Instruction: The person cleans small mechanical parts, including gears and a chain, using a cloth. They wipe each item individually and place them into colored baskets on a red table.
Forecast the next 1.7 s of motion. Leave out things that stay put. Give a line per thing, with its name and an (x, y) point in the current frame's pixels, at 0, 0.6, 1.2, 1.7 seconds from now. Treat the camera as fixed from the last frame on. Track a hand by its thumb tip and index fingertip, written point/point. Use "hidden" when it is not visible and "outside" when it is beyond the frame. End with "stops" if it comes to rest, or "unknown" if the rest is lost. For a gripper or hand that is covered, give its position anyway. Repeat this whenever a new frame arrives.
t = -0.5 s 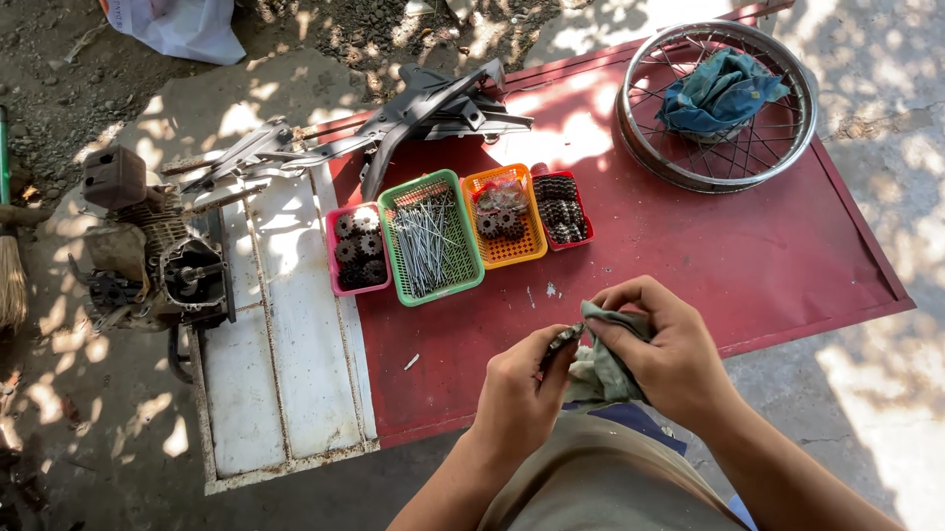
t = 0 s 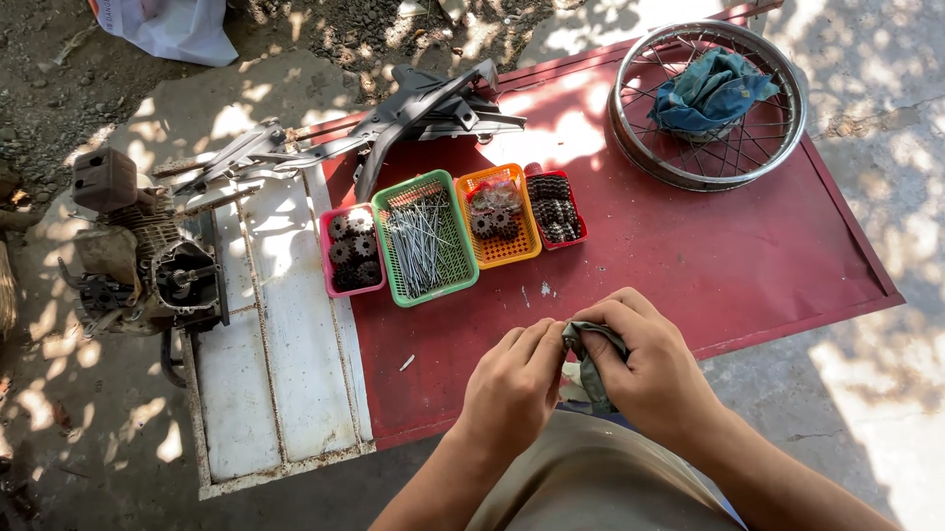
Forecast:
gray-green cloth: (592, 361) (588, 363) (574, 348) (575, 356)
left hand: (556, 367)/(568, 320) (554, 339)/(552, 322) (552, 349)/(552, 324) (547, 337)/(550, 317)
right hand: (588, 340)/(576, 333) (589, 333)/(578, 321) (566, 312)/(561, 299) (560, 333)/(555, 325)

